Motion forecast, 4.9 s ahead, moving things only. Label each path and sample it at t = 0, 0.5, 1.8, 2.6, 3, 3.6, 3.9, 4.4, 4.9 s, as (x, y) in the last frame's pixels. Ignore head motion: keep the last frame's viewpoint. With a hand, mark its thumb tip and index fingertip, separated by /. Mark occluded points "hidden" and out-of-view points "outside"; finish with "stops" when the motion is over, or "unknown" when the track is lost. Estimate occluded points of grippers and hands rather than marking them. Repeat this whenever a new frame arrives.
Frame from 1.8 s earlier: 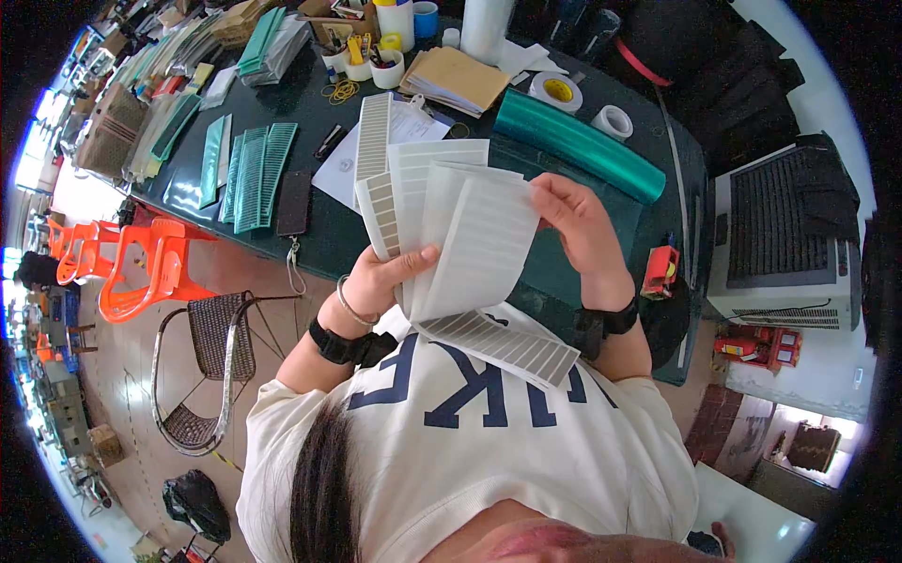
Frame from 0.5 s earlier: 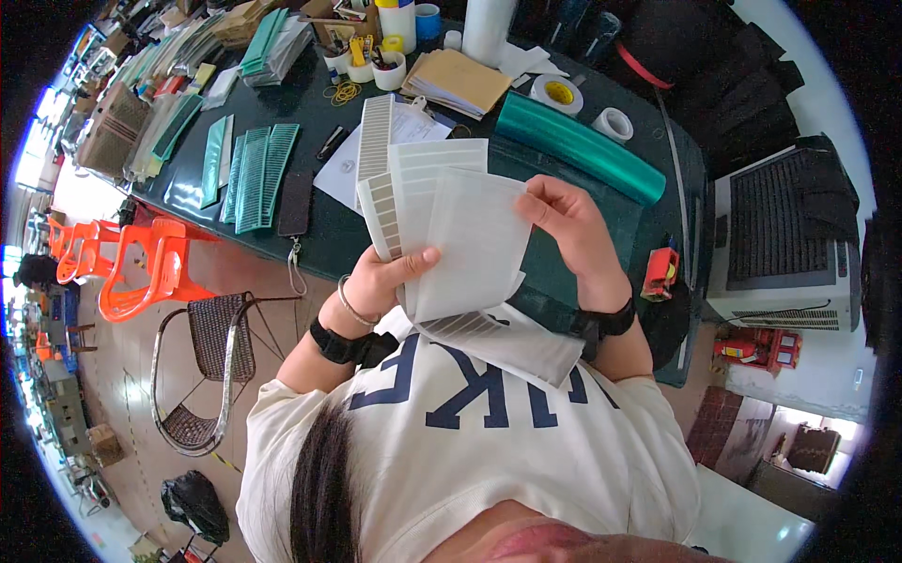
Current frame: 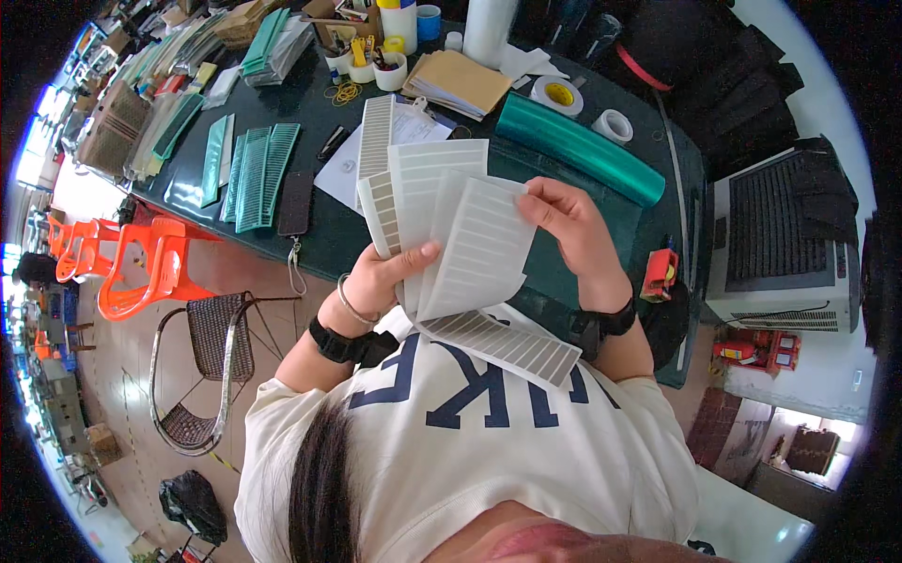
stack of white label sheets: (430, 246) (437, 249) (512, 206) (527, 238) (521, 233) (524, 237) (509, 236) (516, 267) (538, 275)
translucent backing sheet: (482, 246) (533, 294) hidden hidden hidden hidden hidden hidden hidden
single white label sheet: hidden hidden (375, 150) (368, 158) (369, 156) (515, 213) hidden hidden hidden
left hand: (430, 251)/(442, 220) (434, 242)/(455, 215) (433, 215)/(425, 188) (349, 198)/(340, 204) (352, 184)/(357, 186) (485, 233)/(488, 234) (507, 268)/(503, 270) (473, 257)/(456, 217) (485, 256)/(480, 221)
right hand: (521, 200)/(515, 213) (549, 180)/(509, 205) (522, 246)/(511, 233) (533, 260)/(529, 255) (527, 254)/(523, 250) (534, 233)/(518, 242) (525, 233)/(510, 245) (557, 281)/(559, 271) (585, 293)/(593, 273)

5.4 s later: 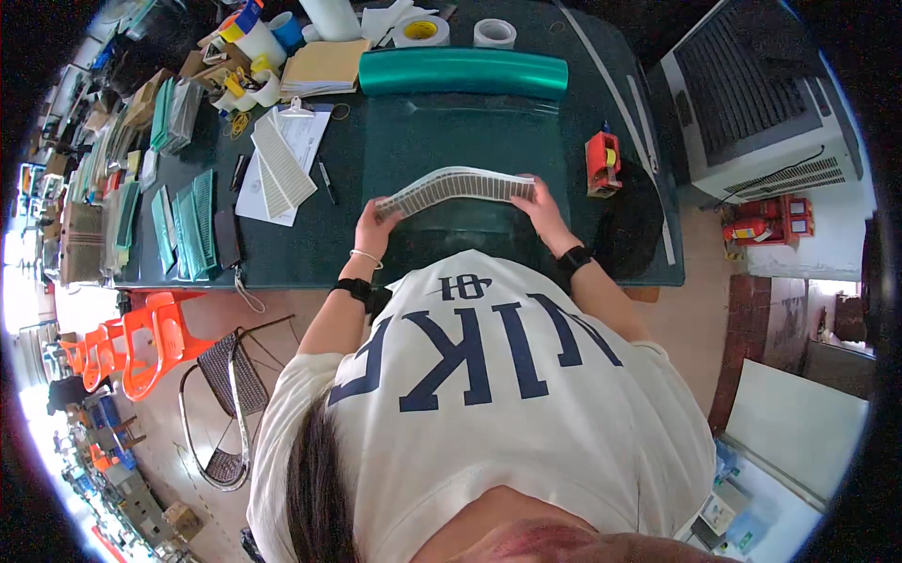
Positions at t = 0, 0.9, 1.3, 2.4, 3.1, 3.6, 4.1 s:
stack of white label sheets: (457, 183) (457, 221) (454, 195) (463, 190) (454, 192) stops
left hand: (399, 219)/(392, 205) (387, 223)/(387, 216) (384, 209)/(382, 196) (416, 209)/(435, 182) (392, 201)/(385, 178) (392, 201)/(386, 194) (397, 203)/(394, 195)
right hand: (512, 200)/(514, 182) (529, 209)/(525, 201) (526, 204)/(523, 191) (523, 201)/(522, 192) (520, 202)/(519, 194) (523, 205)/(520, 194) (518, 211)/(516, 194)

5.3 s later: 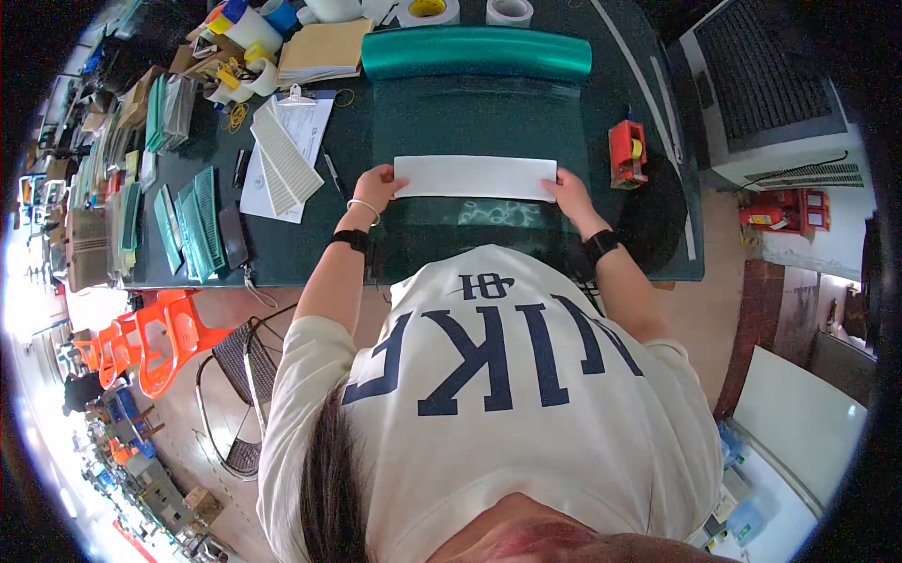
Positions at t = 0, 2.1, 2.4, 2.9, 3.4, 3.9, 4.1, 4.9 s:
blue utility knife: hidden (628, 110) (628, 110) (597, 102) (564, 96) (398, 145) (408, 148) (616, 155)
left hand: (404, 183)/(399, 178) (399, 246)/(405, 226) (395, 250)/(401, 232) (395, 254)/(402, 236) (360, 189)/(354, 168) (385, 165)/(387, 121) (383, 170)/(387, 125) (372, 165)/(373, 122)
right hand: (540, 180)/(540, 172) (618, 145)/(640, 147) (619, 138)/(641, 140) (640, 135)/(642, 141) (573, 116)/(578, 111) (414, 151)/(413, 138) (430, 153)/(427, 140) (624, 167)/(626, 155)

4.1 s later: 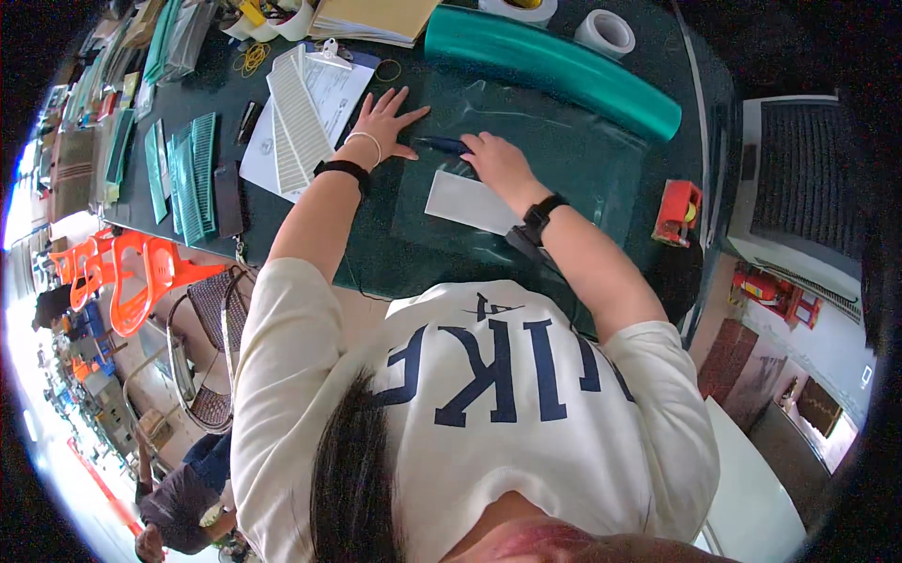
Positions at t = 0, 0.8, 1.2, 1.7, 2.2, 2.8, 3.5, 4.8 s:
blue utility knife: (445, 145) (656, 224) (614, 225) (604, 237) (607, 244) (622, 219) (622, 218) (645, 266)
left hand: (410, 157)/(427, 108) (399, 147)/(412, 99) (417, 154)/(421, 115) (409, 167)/(416, 117) (557, 194)/(567, 165) (589, 223)/(604, 178) (586, 223)/(605, 176) (452, 243)/(452, 229)
right hand: (468, 158)/(469, 142) (658, 236)/(664, 226) (601, 235)/(612, 235) (595, 250)/(612, 250) (595, 255)/(611, 256) (625, 233)/(631, 222) (629, 234)/(631, 219) (567, 263)/(576, 253)

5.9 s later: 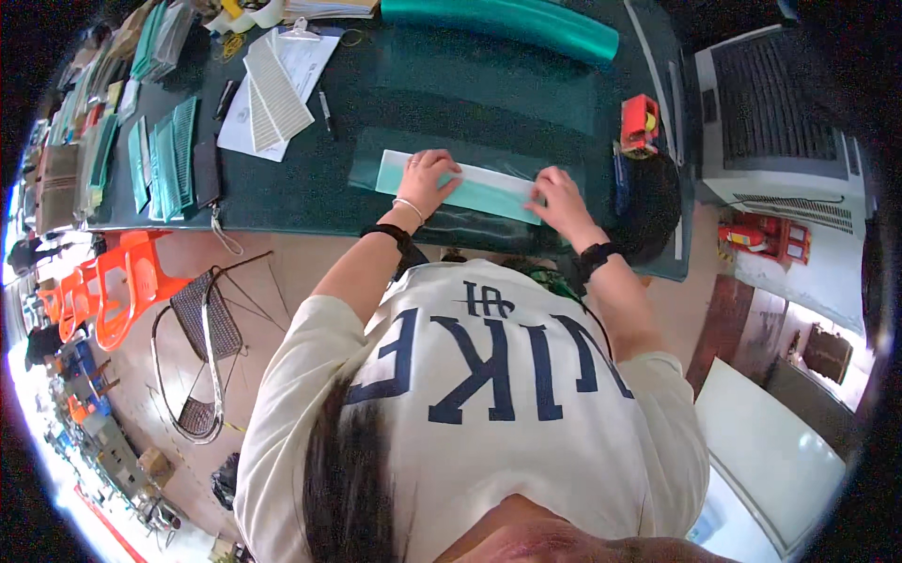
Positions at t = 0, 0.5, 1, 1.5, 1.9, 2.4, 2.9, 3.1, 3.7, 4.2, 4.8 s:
stack of white label sheets: (459, 186) (461, 186) (460, 183) (460, 186) (460, 185) (465, 185) (458, 153) (461, 148) (454, 148) (451, 150) (448, 152)
sheet of green transparent film: (459, 189) (466, 188) (463, 183) (462, 187) (466, 187) (473, 188) (463, 153) (466, 148) (461, 148) (457, 149) (453, 150)
left hand: (455, 182)/(455, 171) (452, 181)/(451, 171) (454, 178)/(453, 170) (454, 179)/(455, 173) (457, 183)/(457, 176) (447, 197)/(452, 184) (438, 183)/(442, 160) stops
right hand: (528, 206)/(539, 200) (561, 225)/(571, 212) (482, 164)/(485, 151) (525, 181)/(528, 181) (511, 230)/(507, 210) (479, 231)/(468, 205) (650, 140)/(645, 145) (642, 139)/(636, 142) (643, 160)/(637, 164) (580, 126)/(579, 131) (452, 149)/(475, 159)

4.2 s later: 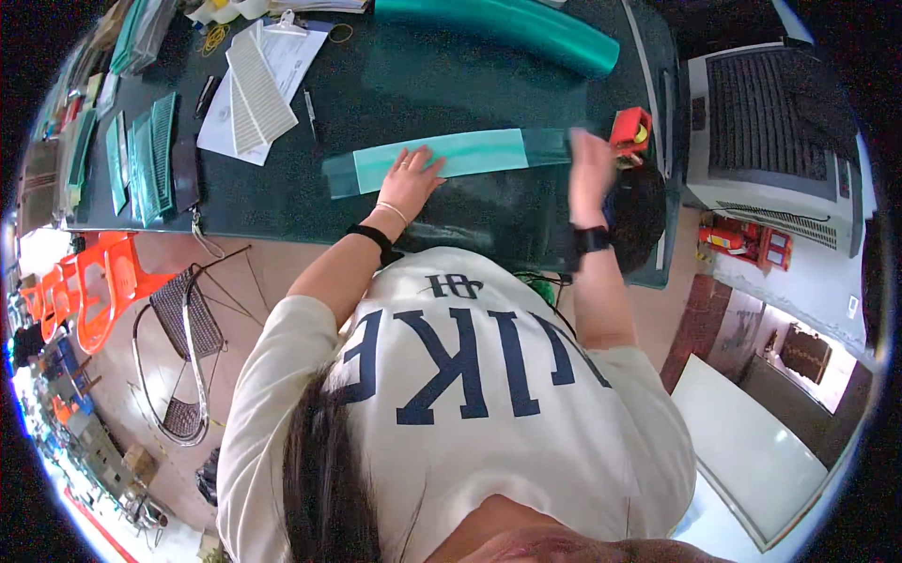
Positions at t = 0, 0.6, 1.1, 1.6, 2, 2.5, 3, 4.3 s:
stack of white label sheets: (440, 156) (440, 157) (445, 155) (442, 157) (426, 165) (421, 167) (421, 169) (439, 162)
sheet of green transparent film: (447, 155) (446, 156) (452, 155) (448, 157) (435, 163) (427, 166) (428, 166) (445, 159)
right hand: (575, 137)/(573, 141) (441, 152)/(464, 163) (487, 184)/(510, 198) (636, 135)/(624, 145) (639, 132)/(634, 131) (631, 144)/(626, 148) (569, 131)/(566, 141) (627, 121)/(623, 127)

